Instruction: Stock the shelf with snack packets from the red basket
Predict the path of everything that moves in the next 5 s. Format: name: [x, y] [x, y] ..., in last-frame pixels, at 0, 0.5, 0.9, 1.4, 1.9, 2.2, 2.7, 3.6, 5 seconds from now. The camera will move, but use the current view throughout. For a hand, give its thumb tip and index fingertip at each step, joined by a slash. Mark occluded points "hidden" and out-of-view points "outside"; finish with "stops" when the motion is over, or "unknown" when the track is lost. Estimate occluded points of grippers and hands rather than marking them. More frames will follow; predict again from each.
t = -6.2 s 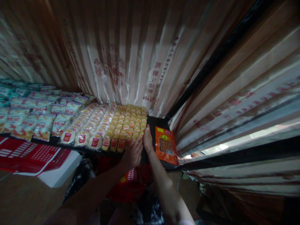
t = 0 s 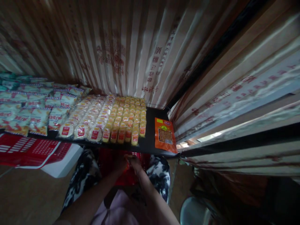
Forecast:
small yellow snack packets with red labels: [128, 159] [130, 164] [134, 166] [135, 164] [136, 161] [138, 158] [137, 156] [137, 155] [140, 153]
right hand: [125, 157]/[127, 159] [132, 161]/[133, 162] [138, 160]/[137, 164] [141, 157]/[140, 164] [142, 160]/[140, 162] [141, 162]/[140, 157] [140, 163]/[139, 156] [138, 165]/[139, 155] [144, 160]/[143, 156]

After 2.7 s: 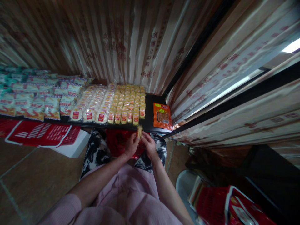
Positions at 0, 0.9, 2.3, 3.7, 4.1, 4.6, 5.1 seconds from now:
small yellow snack packets with red labels: [139, 133] [139, 132] [142, 130] [146, 121] [145, 118] [144, 117] [143, 115]
left hand: [139, 137]/[139, 134] [140, 135]/[141, 133] [141, 135]/[142, 129] [143, 129]/[145, 124] [145, 129]/[146, 123] [143, 132]/[146, 123] [143, 127]/[146, 120]
right hand: [142, 136]/[141, 132] [140, 138]/[141, 132] [145, 135]/[144, 132] [146, 125]/[145, 123] [146, 123]/[145, 120] stops

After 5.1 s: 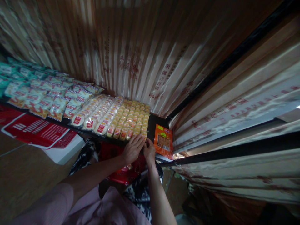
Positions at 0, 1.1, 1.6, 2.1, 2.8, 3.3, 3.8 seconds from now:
small yellow snack packets with red labels: [143, 135] [144, 133] [142, 131] [143, 131] [143, 129] [143, 129] [142, 137]
right hand: [145, 142]/[144, 138] [151, 135]/[149, 131] [148, 131]/[148, 127] [150, 129]/[147, 124] [151, 126]/[148, 122] [151, 125]/[147, 121] [155, 134]/[152, 130]

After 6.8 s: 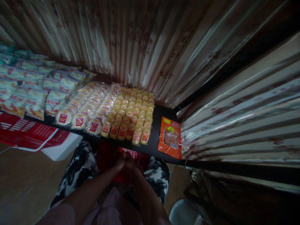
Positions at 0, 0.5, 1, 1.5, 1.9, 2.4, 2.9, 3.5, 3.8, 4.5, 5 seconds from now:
small yellow snack packets with red labels: hidden hidden [125, 158] [125, 159] [125, 160] [124, 156] [126, 160] [130, 158] [131, 155] [135, 154] [141, 151]

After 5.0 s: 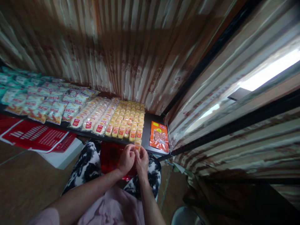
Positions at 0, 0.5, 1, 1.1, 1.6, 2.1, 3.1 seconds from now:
small yellow snack packets with red labels: [137, 144] [138, 141] [135, 137] [133, 136] [129, 138] [127, 136] [132, 136]
left hand: [132, 152]/[136, 147] [132, 148]/[137, 142] [130, 147]/[133, 141] [129, 147]/[133, 141] [126, 145]/[129, 139] [126, 145]/[128, 138] [129, 144]/[132, 138]
right hand: [138, 150]/[139, 147] [139, 143]/[139, 140] [136, 141]/[136, 139] [135, 141]/[135, 139] [131, 140]/[132, 137] [130, 138]/[131, 136] [135, 139]/[135, 137]

